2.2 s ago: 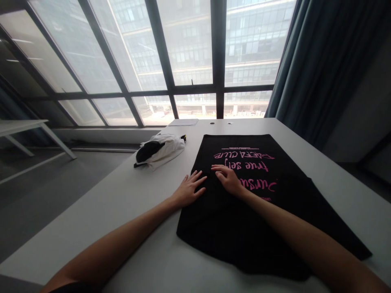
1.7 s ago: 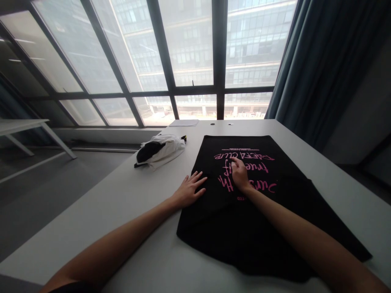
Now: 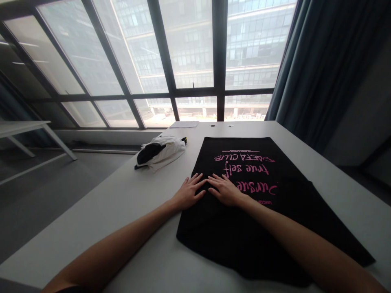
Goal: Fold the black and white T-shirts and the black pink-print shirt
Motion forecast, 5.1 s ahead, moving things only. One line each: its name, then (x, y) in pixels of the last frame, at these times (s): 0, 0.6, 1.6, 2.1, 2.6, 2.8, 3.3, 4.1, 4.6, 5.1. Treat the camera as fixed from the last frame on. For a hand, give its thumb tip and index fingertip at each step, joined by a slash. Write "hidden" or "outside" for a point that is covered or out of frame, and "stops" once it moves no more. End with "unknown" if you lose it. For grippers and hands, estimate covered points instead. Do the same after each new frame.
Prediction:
right hand: (209, 190)/(205, 180) (215, 179)/(213, 172) (220, 179)/(220, 173) (215, 183)/(207, 175) (213, 184)/(209, 178) (214, 183)/(211, 177) (215, 184)/(211, 177) (219, 180)/(217, 175) (212, 186)/(207, 178) unknown

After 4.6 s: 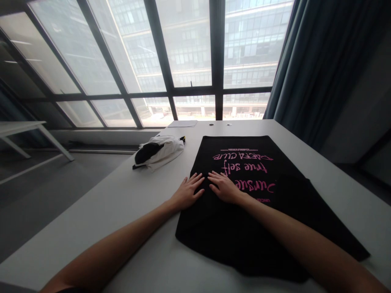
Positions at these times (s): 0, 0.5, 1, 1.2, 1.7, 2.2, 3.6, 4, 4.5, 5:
left hand: (204, 191)/(206, 178) (204, 191)/(206, 178) (204, 191)/(206, 178) (208, 201)/(212, 185) (213, 237)/(230, 216) (212, 239)/(228, 225) (205, 197)/(207, 180) (205, 194)/(207, 178) stops

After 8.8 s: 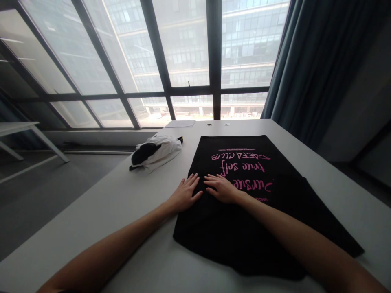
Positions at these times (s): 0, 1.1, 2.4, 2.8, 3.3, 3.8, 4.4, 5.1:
left hand: (203, 192)/(201, 177) (203, 193)/(202, 178) (206, 198)/(215, 193) (202, 192)/(204, 179) (205, 195)/(207, 183) (207, 203)/(211, 185) (205, 194)/(208, 181) (206, 200)/(209, 184)

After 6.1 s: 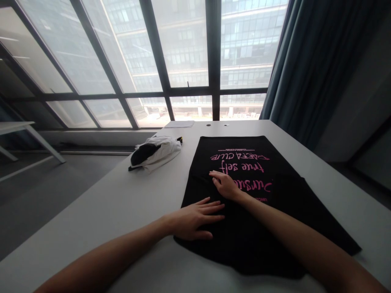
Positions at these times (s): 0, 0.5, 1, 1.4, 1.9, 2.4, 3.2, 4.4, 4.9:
left hand: (212, 240)/(228, 216) (211, 248)/(229, 224) (211, 248)/(229, 223) (213, 235)/(227, 217) (198, 187)/(198, 176) (199, 188)/(199, 175) (200, 188)/(199, 176) (204, 193)/(207, 183) (202, 191)/(205, 184)
right hand: (213, 178)/(207, 174) (201, 171)/(192, 181) (197, 176)/(191, 171) (199, 188)/(193, 174) (203, 181)/(199, 174) (208, 173)/(205, 167) (203, 181)/(199, 173) (206, 178)/(200, 175) (206, 179)/(200, 175)

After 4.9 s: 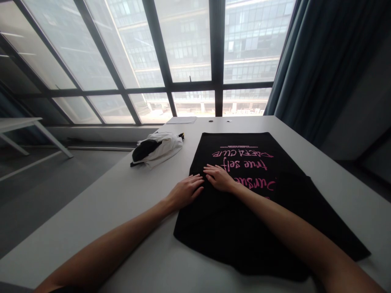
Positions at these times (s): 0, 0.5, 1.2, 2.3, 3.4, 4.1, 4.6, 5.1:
left hand: (203, 189)/(206, 182) (205, 194)/(210, 180) (206, 196)/(209, 179) (209, 193)/(210, 177) (220, 192)/(215, 175) (219, 192)/(213, 174) (216, 207)/(218, 187) (209, 258)/(227, 231)
right hand: (207, 176)/(201, 172) (207, 176)/(201, 172) (206, 177)/(201, 174) (216, 156)/(212, 149) (278, 184)/(280, 174) (279, 184)/(280, 174) (281, 193)/(280, 181) (298, 246)/(282, 227)

